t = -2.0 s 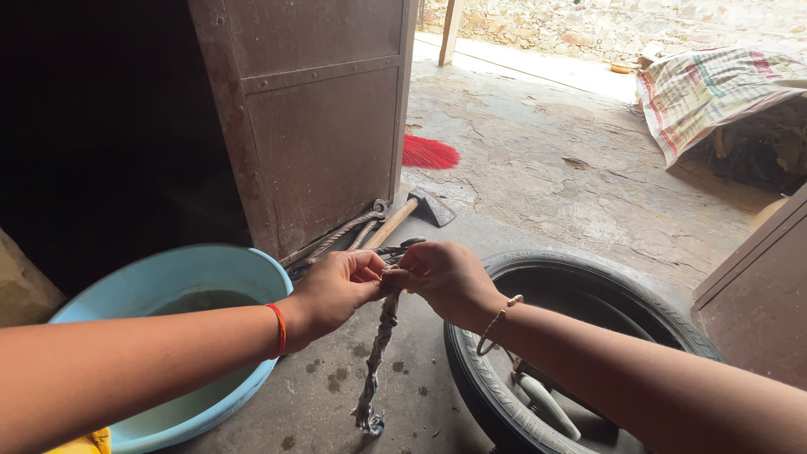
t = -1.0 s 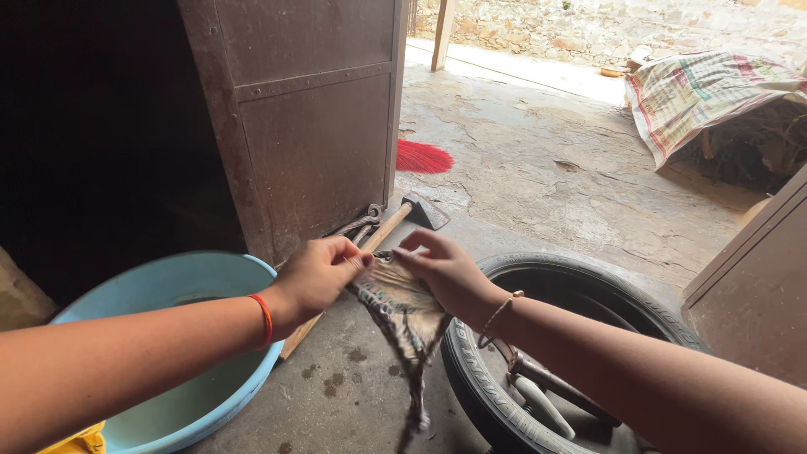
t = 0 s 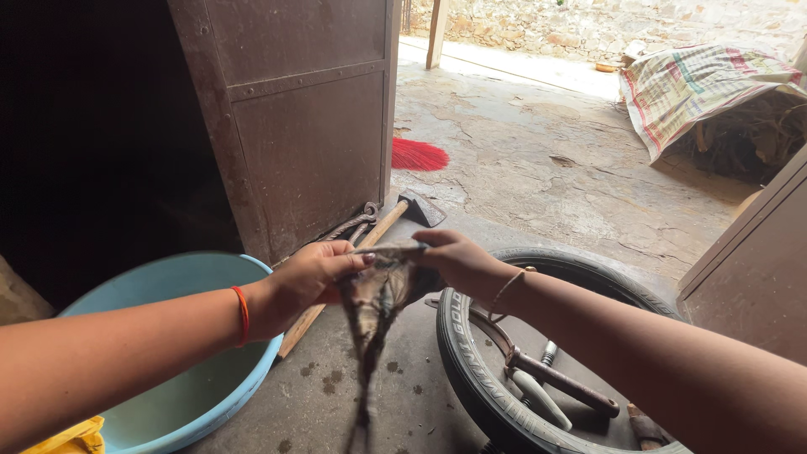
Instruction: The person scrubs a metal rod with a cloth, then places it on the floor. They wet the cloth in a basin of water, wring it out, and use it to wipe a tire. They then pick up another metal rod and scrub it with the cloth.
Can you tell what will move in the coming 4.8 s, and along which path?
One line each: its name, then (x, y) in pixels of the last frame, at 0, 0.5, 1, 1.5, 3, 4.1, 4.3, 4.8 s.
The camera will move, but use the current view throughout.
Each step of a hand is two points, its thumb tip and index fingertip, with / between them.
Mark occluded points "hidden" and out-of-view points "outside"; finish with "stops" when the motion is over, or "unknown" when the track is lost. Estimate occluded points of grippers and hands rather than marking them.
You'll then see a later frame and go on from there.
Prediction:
patterned cloth rag: (378, 300) (394, 311) (351, 290) (382, 239) (406, 330) (362, 318) (406, 312) (367, 300)
left hand: (372, 256)/(370, 271) (361, 339)/(364, 329) (346, 243)/(358, 266) (343, 196)/(380, 222) (372, 295)/(345, 238) (337, 281)/(352, 266) (378, 286)/(389, 252) (371, 260)/(377, 269)
right hand: (408, 254)/(405, 249) (413, 270)/(423, 271) (398, 294)/(399, 260) (383, 279)/(398, 254) (377, 257)/(379, 255) (403, 275)/(419, 264) (383, 270)/(393, 252) (420, 257)/(425, 264)

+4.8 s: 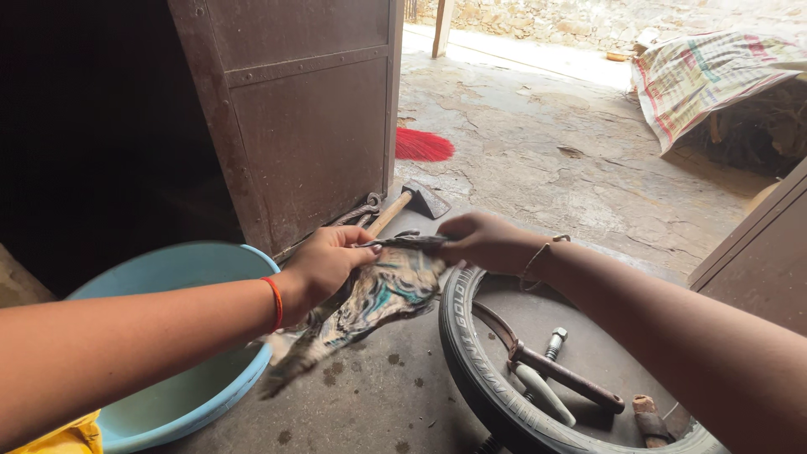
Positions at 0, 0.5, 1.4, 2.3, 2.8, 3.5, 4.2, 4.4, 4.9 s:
patterned cloth rag: (372, 293) (440, 314) (364, 249) (376, 291) (377, 284) (461, 288) (546, 280) (545, 295) (536, 337)
left hand: (376, 252)/(382, 261) (404, 275)/(415, 235) (269, 164)/(280, 169) (287, 223)/(311, 220) (310, 199)/(328, 212) (488, 243)/(473, 249) (548, 295)/(538, 281) (537, 306)/(536, 296) (523, 337)/(528, 328)
right hand: (427, 250)/(431, 257) (384, 262)/(378, 248) (448, 242)/(443, 247) (468, 249)/(458, 242) (497, 243)/(486, 241) (537, 244)/(524, 245) (590, 284)/(578, 285) (580, 298)/(571, 302) (555, 348)/(555, 354)

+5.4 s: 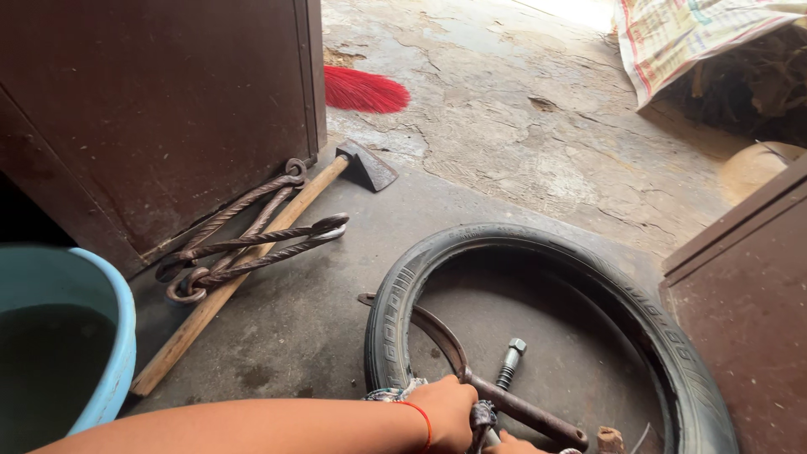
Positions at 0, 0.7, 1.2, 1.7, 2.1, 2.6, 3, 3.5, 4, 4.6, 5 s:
patterned cloth rag: (480, 416) (499, 386) (506, 355) (511, 303) (365, 315) outside outside (147, 338) (196, 292) outside (107, 288)
curved metal tool with tubular handle: (462, 372) (448, 351) (505, 327) (548, 291) (404, 308) (205, 419) (191, 369) (202, 316) (218, 300) (197, 326) (179, 352)
left hand: (467, 434)/(470, 410) (474, 418)/(482, 394) (501, 378)/(500, 357) (492, 325)/(493, 298) (360, 277)/(343, 242) (114, 410)/(140, 357) (12, 325)/(34, 315) (95, 308)/(140, 291) (202, 307)/(211, 283) outside (16, 262)/(54, 268)
right hand: outside (518, 407)/(506, 405) (542, 361)/(518, 355) (593, 312)/(602, 330) (439, 297)/(439, 309) (211, 407)/(195, 425) (138, 353)/(127, 243) (215, 212)/(201, 234) (216, 237)/(192, 227) (191, 251)/(180, 206) (178, 253)/(167, 250)

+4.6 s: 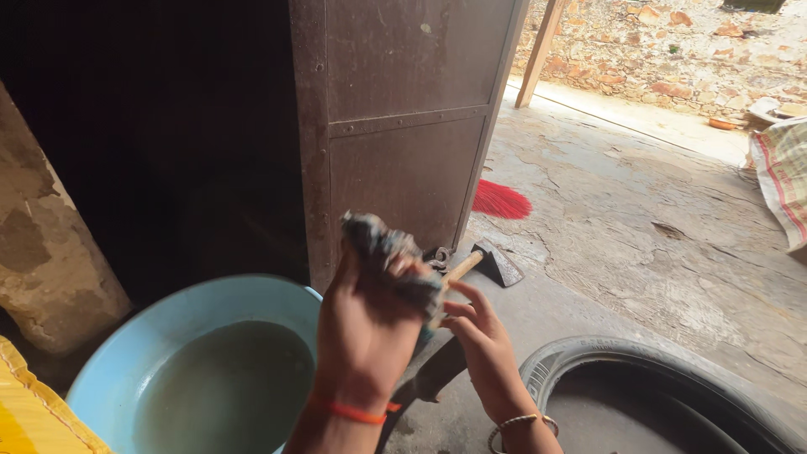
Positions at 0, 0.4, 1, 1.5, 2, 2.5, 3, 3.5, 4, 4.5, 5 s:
patterned cloth rag: (393, 262) (403, 332) (407, 328) (380, 353) (392, 324) (379, 353) (415, 362) (410, 367) (411, 365) (416, 370) (400, 400)
curved metal tool with tubular handle: (435, 372) (421, 388) (422, 394) (409, 397) (403, 395) (397, 393) (417, 404) (425, 409) (428, 408) (438, 386) (419, 382)
left hand: (346, 239)/(371, 239) (367, 306)/(383, 313) (401, 346)/(414, 330) (383, 357)/(407, 374) (389, 335)/(397, 349) (374, 357)/(379, 381) (406, 355)/(420, 364) (394, 375)/(403, 360) (401, 378)/(406, 352) (431, 408)/(406, 360) (402, 397)/(394, 379)
right hand: (454, 320)/(446, 289) (446, 319)/(433, 315) (432, 325)/(419, 306) (418, 343)/(399, 321) (408, 324)/(398, 309) (425, 322)/(406, 309) (443, 326)/(423, 321) (439, 331)/(412, 330) (444, 333)/(427, 335) (442, 317)/(438, 353) (425, 334)/(405, 321)

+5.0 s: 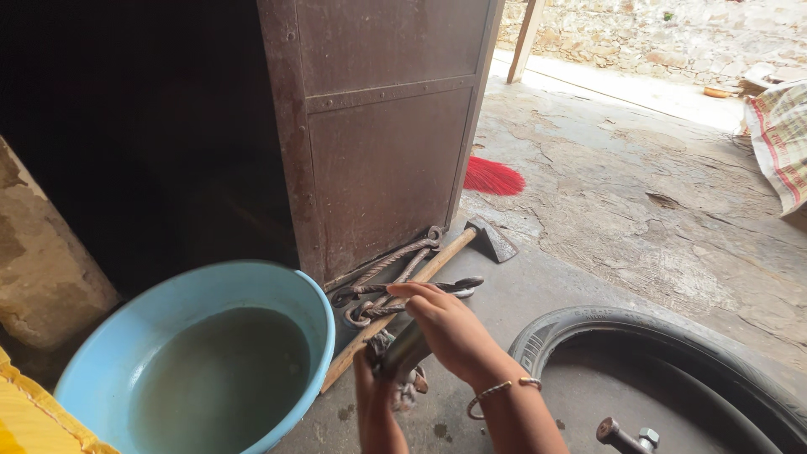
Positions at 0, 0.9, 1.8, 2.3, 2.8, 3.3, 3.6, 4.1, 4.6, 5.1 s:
patterned cloth rag: (393, 372) (394, 344) (402, 315) (403, 372) (404, 335) (403, 316) (397, 397) (407, 408) (390, 367) (371, 321)
curved metal tool with tubular handle: (409, 351) (404, 370) (439, 371) (434, 355) (428, 365) (433, 398) (416, 388) (412, 371) (355, 408) (396, 372)
left hand: (395, 368)/(386, 352) (374, 341)/(398, 341) (412, 334)/(423, 327) (435, 392)/(400, 370) (402, 357)/(406, 333) (408, 329)/(418, 339) (397, 326)/(422, 328) (373, 355)/(387, 351) (336, 338)/(362, 326) (353, 317)/(382, 313)
right hand: (412, 303)/(393, 292) (396, 288)/(384, 295) (432, 279)/(419, 296) (440, 279)/(422, 295) (428, 278)/(410, 294) (417, 278)/(408, 303) (396, 292)/(394, 305) (411, 274)/(388, 297) (322, 338)/(314, 335) (394, 279)/(386, 321)

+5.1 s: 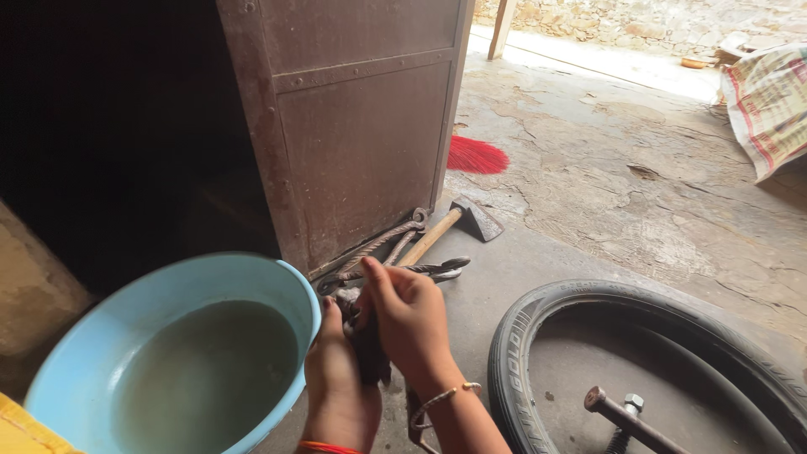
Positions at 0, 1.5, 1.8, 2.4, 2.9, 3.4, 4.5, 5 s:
patterned cloth rag: (349, 306) (439, 311) (475, 287) (465, 310) (433, 338) (432, 316) (441, 334) (442, 390)
curved metal tool with tubular handle: (375, 356) (473, 359) (484, 372) (482, 370) (474, 357) (459, 352) (461, 313) (435, 361)
left hand: (330, 303)/(361, 297) (431, 289)/(438, 310) (490, 281)/(479, 258) (486, 285)/(469, 299) (418, 295)/(427, 328) (409, 293)/(432, 287) (483, 364)/(465, 332) (413, 331)/(433, 341)
right hand: (368, 261)/(362, 305) (464, 277)/(453, 281) (479, 272)/(461, 271) (481, 266)/(466, 267) (468, 272)/(452, 278) (461, 270)/(444, 284) (481, 262)/(461, 255) (425, 290)/(412, 291)

